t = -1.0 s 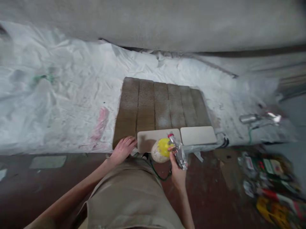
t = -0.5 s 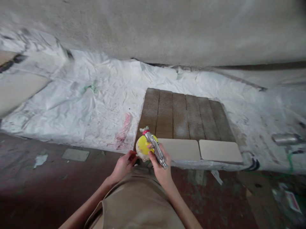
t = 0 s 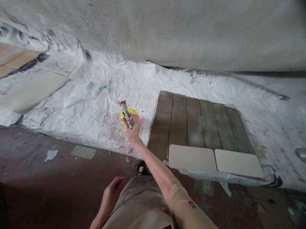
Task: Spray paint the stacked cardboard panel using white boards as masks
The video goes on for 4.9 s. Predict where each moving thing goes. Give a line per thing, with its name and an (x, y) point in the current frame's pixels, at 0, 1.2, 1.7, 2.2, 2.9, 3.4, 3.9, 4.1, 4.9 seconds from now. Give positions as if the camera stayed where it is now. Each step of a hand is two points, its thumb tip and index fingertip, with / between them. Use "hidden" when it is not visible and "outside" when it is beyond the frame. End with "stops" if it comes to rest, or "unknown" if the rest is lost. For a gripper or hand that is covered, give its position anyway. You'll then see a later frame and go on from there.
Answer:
spray gun with yellow-lidded cup: (127, 115) (121, 142) (168, 176) (196, 183) (204, 181) (207, 179) (207, 176) (206, 175) (205, 174)
right hand: (123, 119)/(125, 117) (120, 153)/(120, 143) (167, 184)/(166, 177) (196, 191)/(193, 185) (204, 188)/(200, 182) (207, 185)/(203, 179) (208, 181)/(204, 177) (207, 180)/(203, 176) (206, 179)/(202, 175)

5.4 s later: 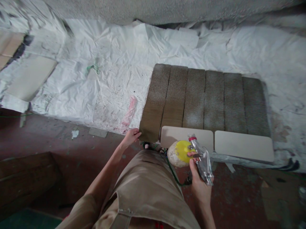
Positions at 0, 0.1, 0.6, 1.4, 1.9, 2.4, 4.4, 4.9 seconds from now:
spray gun with yellow-lidded cup: (193, 155) (193, 155) (193, 155) (192, 156) (199, 163) (256, 211) (276, 212) (276, 214)
left hand: (142, 133)/(138, 136) (142, 133)/(138, 136) (141, 133)/(138, 135) (142, 133)/(137, 133) (147, 134)/(145, 134) (211, 162)/(209, 160) (207, 137)/(202, 132) (234, 151)/(235, 148)
right hand: (191, 160)/(190, 156) (192, 160)/(190, 156) (191, 159)/(190, 156) (190, 160)/(189, 155) (199, 170)/(196, 162) (262, 220)/(255, 210) (282, 217)/(269, 207) (285, 220)/(270, 207)

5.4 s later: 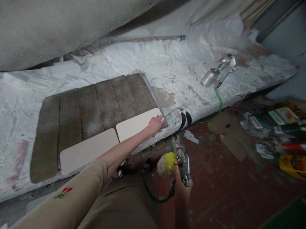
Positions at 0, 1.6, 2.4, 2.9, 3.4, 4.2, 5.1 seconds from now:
spray gun with yellow-lidded cup: (176, 164) (183, 161) (158, 165) (138, 169) (110, 180) (112, 171) (66, 161)
white rounded board: (141, 125) (146, 128) (145, 143) (52, 176) (49, 170) (62, 164) (62, 163)
left hand: (161, 130)/(164, 122) (142, 137)/(145, 139) (132, 152)/(141, 148) (56, 184)/(64, 181) (53, 178)/(57, 176) (62, 172)/(66, 170) (62, 171)/(66, 171)
right hand: (176, 165)/(177, 162) (181, 162)/(185, 159) unknown

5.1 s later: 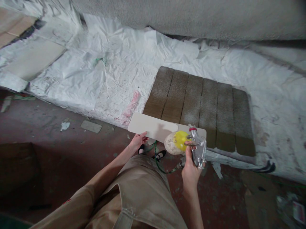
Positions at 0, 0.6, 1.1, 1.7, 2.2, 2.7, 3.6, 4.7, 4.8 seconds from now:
spray gun with yellow-lidded cup: (188, 143) (183, 136) (183, 136) (183, 136) (183, 135) (196, 148) (181, 160) (173, 170) (173, 171)
left hand: (147, 133)/(146, 133) (147, 133)/(147, 134) (147, 133)/(146, 135) (147, 133)/(146, 135) (157, 134)/(159, 130) (157, 133)/(159, 129) (157, 132)/(159, 129) (158, 129)/(159, 127) (158, 129)/(159, 128)
right hand: (188, 147)/(188, 145) (182, 138)/(183, 135) (182, 138)/(185, 134) (182, 138)/(184, 134) (182, 137)/(183, 133) (197, 155)/(197, 148) (179, 162)/(180, 156) (172, 173)/(174, 165) (172, 174)/(173, 166)

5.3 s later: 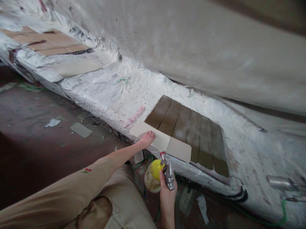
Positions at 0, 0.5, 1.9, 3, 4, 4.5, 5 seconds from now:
spray gun with yellow-lidded cup: (162, 171) (160, 171) (165, 170) (165, 165) (166, 165) (163, 169) (166, 174)
right hand: (161, 172)/(162, 168) (159, 171)/(160, 168) (164, 170)/(164, 167) (164, 164)/(165, 162) (165, 165)/(166, 163) (163, 169)/(164, 167) (165, 174)/(166, 173)

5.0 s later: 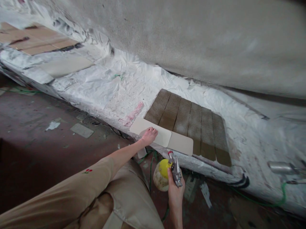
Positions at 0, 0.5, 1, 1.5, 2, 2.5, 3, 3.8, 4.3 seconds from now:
spray gun with yellow-lidded cup: (170, 169) (168, 170) (174, 173) (176, 175) (170, 171) (176, 171) (172, 168) (172, 168) (171, 172)
right hand: (169, 169)/(169, 168) (168, 170)/(169, 167) (173, 173)/(174, 171) (176, 174)/(177, 173) (169, 171)/(170, 169) (176, 171)/(177, 169) (171, 168)/(171, 166) (170, 168)/(171, 166) (171, 172)/(171, 168)

